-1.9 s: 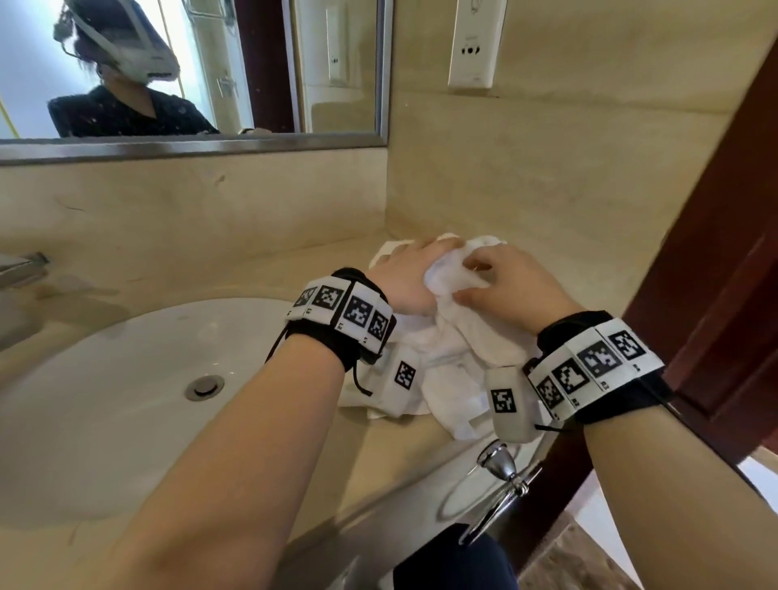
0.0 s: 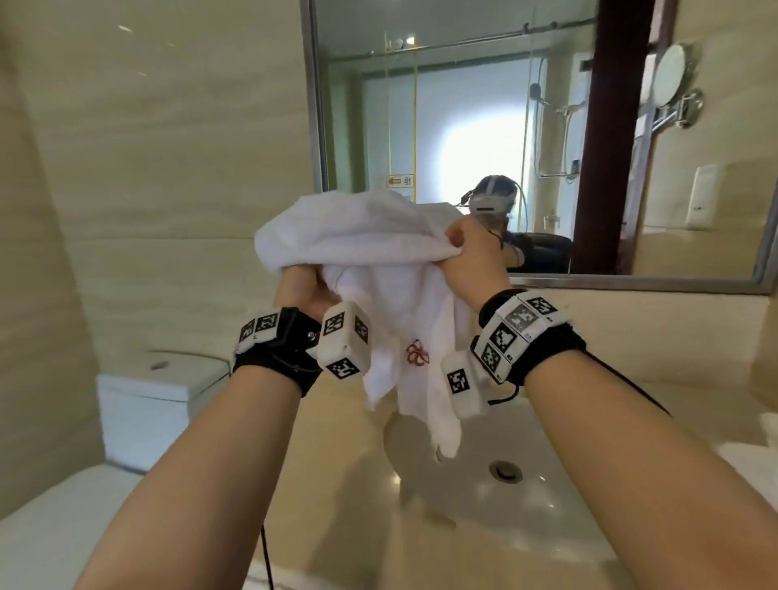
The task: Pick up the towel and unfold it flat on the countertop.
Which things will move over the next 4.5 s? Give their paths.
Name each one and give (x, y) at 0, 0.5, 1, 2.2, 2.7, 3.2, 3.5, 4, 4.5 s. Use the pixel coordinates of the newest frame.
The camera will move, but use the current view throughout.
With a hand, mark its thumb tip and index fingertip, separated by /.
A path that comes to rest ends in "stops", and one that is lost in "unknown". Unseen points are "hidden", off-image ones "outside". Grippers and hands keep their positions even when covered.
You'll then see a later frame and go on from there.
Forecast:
white towel with red flower logo: (383, 286) (309, 357) (296, 452) (318, 421) (301, 411) (309, 431) (313, 416) (309, 409) (289, 382)
right hand: (443, 245)/(445, 240) (368, 278)/(349, 266) (304, 414)/(294, 409) (383, 370)/(376, 393) (345, 332)/(334, 387) (337, 321)/(332, 319) (340, 287)/(338, 290) (326, 317)/(302, 289) (302, 220)/(302, 222)

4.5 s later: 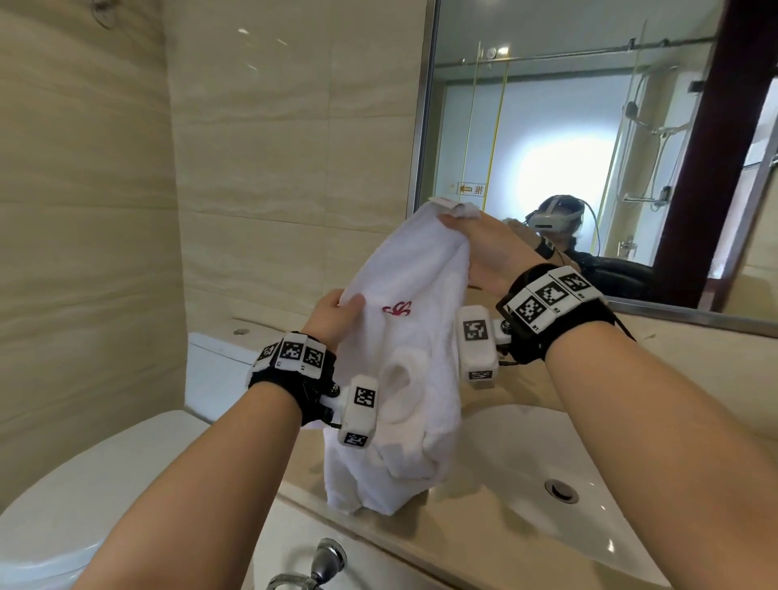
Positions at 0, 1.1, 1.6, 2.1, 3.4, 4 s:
white towel with red flower logo: (401, 359) (430, 359) (387, 432) (370, 452) (369, 456) (367, 396)
left hand: (361, 297)/(366, 302) (314, 60)/(304, 87) (334, 246)/(322, 255) (299, 290)/(308, 297) (344, 317)/(327, 287) (367, 295)/(359, 259)
right hand: (433, 218)/(433, 220) (540, 71)/(518, 92) (471, 240)/(493, 247) (446, 298)/(458, 297) (463, 309)/(474, 308) (423, 331)/(444, 320)

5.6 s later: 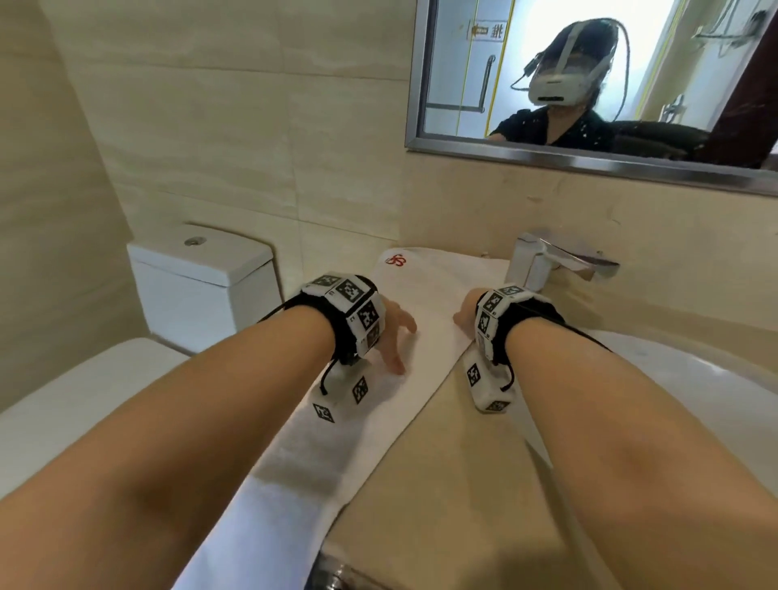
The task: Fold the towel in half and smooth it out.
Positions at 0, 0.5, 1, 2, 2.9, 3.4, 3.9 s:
white towel with red flower logo: (365, 401) (362, 432) (343, 420) (369, 479) hidden hidden (380, 407)
left hand: (404, 370)/(410, 323) (409, 375)/(408, 331) (375, 392)/(418, 338) (425, 465)/(409, 369) unknown

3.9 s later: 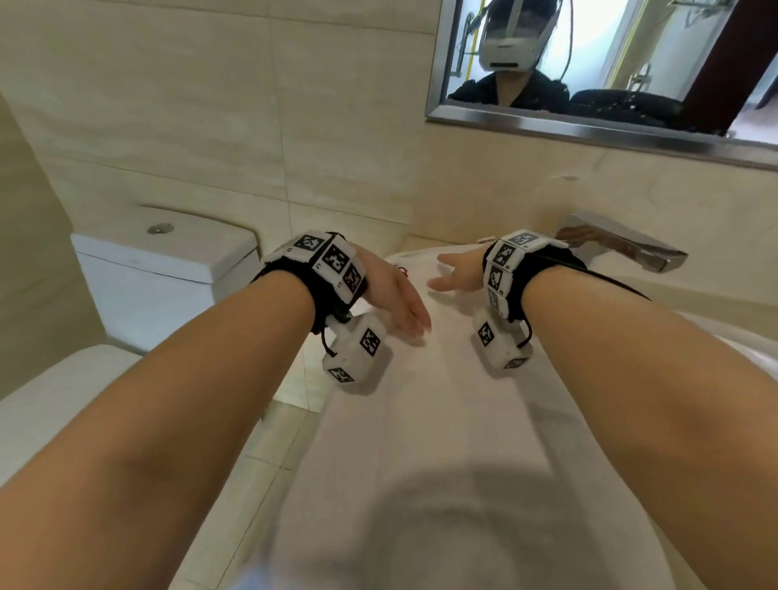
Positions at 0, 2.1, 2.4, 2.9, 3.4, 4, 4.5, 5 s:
white towel with red flower logo: (432, 426) (420, 399) (395, 393) (483, 384) (469, 399) (424, 473) (412, 501) (411, 585)
left hand: (412, 338)/(422, 332) (356, 300)/(350, 291) (352, 237)/(362, 230) (498, 215)/(503, 212) (469, 241)/(473, 238) (377, 331)/(378, 325) (304, 421)/(297, 417) (331, 499)/(316, 448)
right hand: (429, 277)/(448, 251) (426, 268)/(470, 252) (429, 267)/(472, 253) (498, 257)/(501, 267) (498, 265)/(500, 265) (405, 312)/(407, 311) (418, 352)/(424, 347) (420, 423)/(398, 400)

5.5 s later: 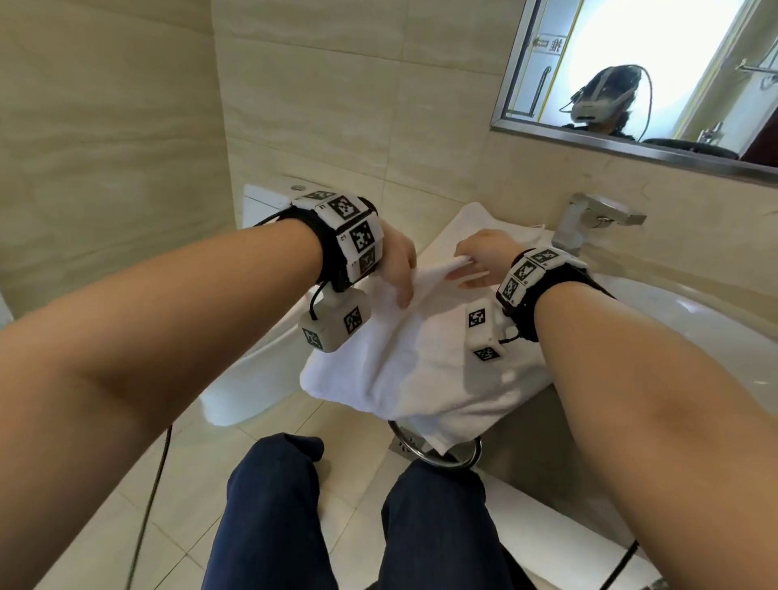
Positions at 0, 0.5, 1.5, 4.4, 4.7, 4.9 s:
white towel with red flower logo: (432, 335) (475, 345) (475, 342) (482, 294) stops
left hand: (406, 303)/(398, 291) (487, 380)/(470, 389) (452, 285)/(438, 288) (467, 211)/(460, 216) (459, 207)/(453, 212) (457, 210)/(451, 216)
right hand: (455, 253)/(457, 253) (496, 288)/(496, 273) (543, 289)/(551, 303) unknown

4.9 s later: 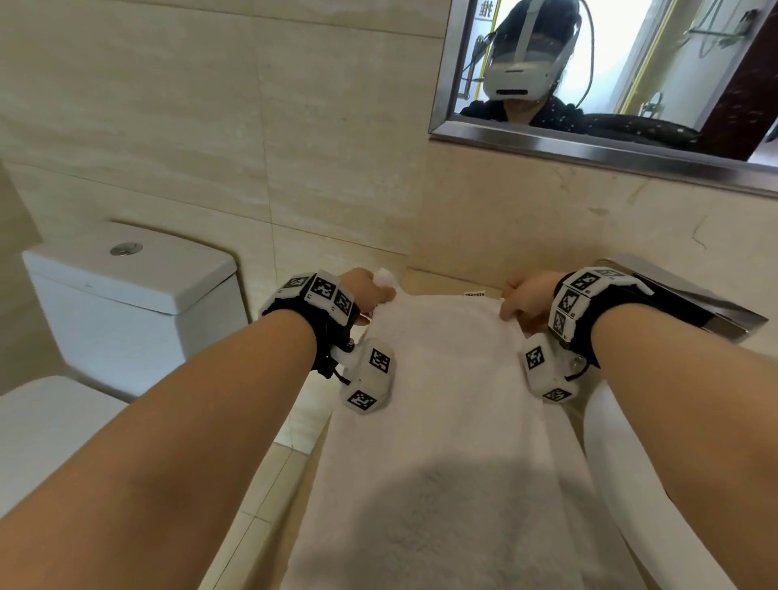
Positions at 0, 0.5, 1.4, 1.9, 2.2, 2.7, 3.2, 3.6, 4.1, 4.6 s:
white towel with red flower logo: (450, 438) (450, 434) (467, 456) (468, 470) (469, 476) (498, 437) (570, 520) hidden hidden hidden
left hand: (393, 290)/(384, 294) (381, 280)/(370, 278) (530, 236)/(524, 229) (534, 231)/(533, 230) (534, 232)/(531, 231) (444, 247)/(412, 262) outside/(417, 10) unknown
right hand: (500, 322)/(504, 313) (511, 293)/(520, 289) (519, 256)/(533, 224) (521, 261)/(533, 244) (529, 249)/(538, 238) (617, 192)/(616, 185) outside unknown

